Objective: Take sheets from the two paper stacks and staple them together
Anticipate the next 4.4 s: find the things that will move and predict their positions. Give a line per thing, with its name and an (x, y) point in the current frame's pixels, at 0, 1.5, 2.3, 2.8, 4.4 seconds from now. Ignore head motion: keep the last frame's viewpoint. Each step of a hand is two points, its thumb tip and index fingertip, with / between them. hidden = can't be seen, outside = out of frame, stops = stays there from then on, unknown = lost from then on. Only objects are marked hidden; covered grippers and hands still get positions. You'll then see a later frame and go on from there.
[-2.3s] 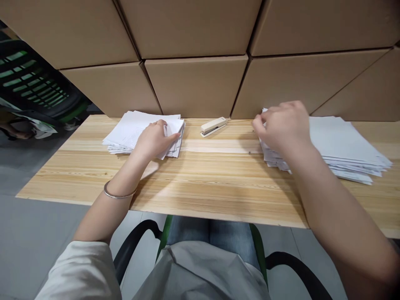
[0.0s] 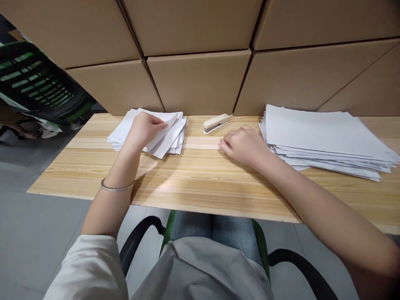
white sheets with printed text: hidden (146, 131) (193, 122) (231, 162) (233, 136)
right hand: (224, 140)/(228, 146) (222, 141)/(224, 144) (221, 128)/(214, 120) (235, 145)/(245, 150) unknown

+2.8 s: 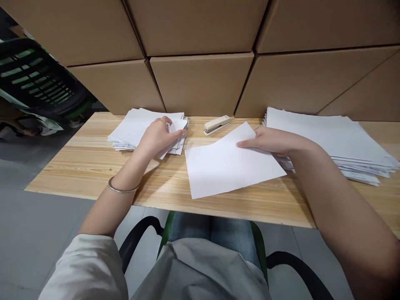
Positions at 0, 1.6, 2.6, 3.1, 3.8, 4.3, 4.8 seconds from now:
white sheets with printed text: (231, 163) (240, 136) (231, 128) (230, 149) (232, 166) (231, 166) (228, 168)
left hand: (184, 130)/(172, 124) (204, 132)/(191, 107) (208, 134)/(201, 124) (209, 139)/(207, 136) (196, 145)/(197, 134) (196, 141)/(199, 144) (197, 140)/(200, 143)

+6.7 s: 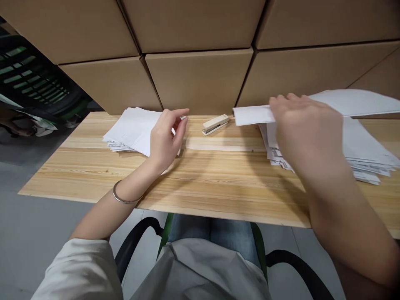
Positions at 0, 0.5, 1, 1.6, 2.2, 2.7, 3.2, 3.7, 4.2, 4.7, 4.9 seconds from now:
white sheets with printed text: (319, 107) (323, 122) (325, 132) stops
blank white sheet: (139, 130) (139, 130) (139, 130) (142, 129) (196, 123) (234, 165) (230, 166) (229, 167) (228, 161) hidden hidden
white paper with printed text: hidden hidden hidden hidden hidden (138, 127) (141, 127) (142, 128) (155, 133) (221, 164) (227, 160)
left hand: (185, 119)/(187, 112) (169, 118)/(171, 119) (176, 135)/(169, 130) (168, 129)/(167, 136) (168, 100)/(164, 110) (179, 133)/(169, 128) (177, 134)/(170, 130) (177, 134)/(170, 132) (171, 119)/(164, 129) (227, 148)/(225, 156) (215, 147)/(220, 143)

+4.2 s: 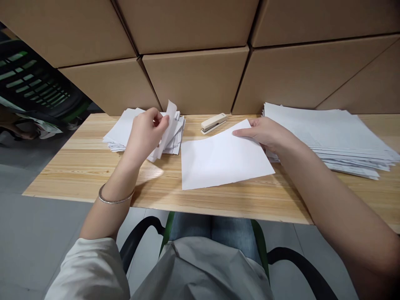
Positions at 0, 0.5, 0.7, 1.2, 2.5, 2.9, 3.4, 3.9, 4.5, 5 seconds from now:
white paper with printed text: (153, 133) (218, 162) (224, 158) (227, 123) (227, 169) (228, 169) (224, 169) (226, 164) (225, 162) (222, 159)
left hand: (169, 119)/(162, 129) (224, 146)/(223, 154) (213, 145)/(218, 142) (191, 125)/(189, 120) (203, 141)/(202, 148) (204, 139)/(198, 149) (193, 141)/(196, 130) (195, 138)/(200, 142) (195, 136)/(199, 142) (192, 138)/(195, 137)
right hand: (230, 136)/(236, 134) (213, 130)/(220, 145) (227, 140)/(231, 140) (246, 121)/(239, 108) (223, 146)/(229, 150) (225, 145)/(227, 148) (222, 146)/(228, 150) (224, 134)/(219, 119) (216, 140)/(200, 127) (216, 137)/(208, 115)

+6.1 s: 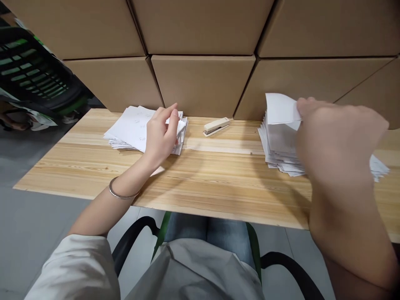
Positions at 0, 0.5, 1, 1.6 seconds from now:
white paper with printed text: (300, 112) (325, 130) (319, 135) (321, 141)
left hand: (177, 108)/(183, 111) (179, 113)/(181, 115) (178, 124)/(173, 121) (181, 135)/(170, 128)
right hand: (317, 116)/(299, 120) (299, 141)/(284, 138) (289, 125)/(296, 139) (218, 149)/(218, 152)

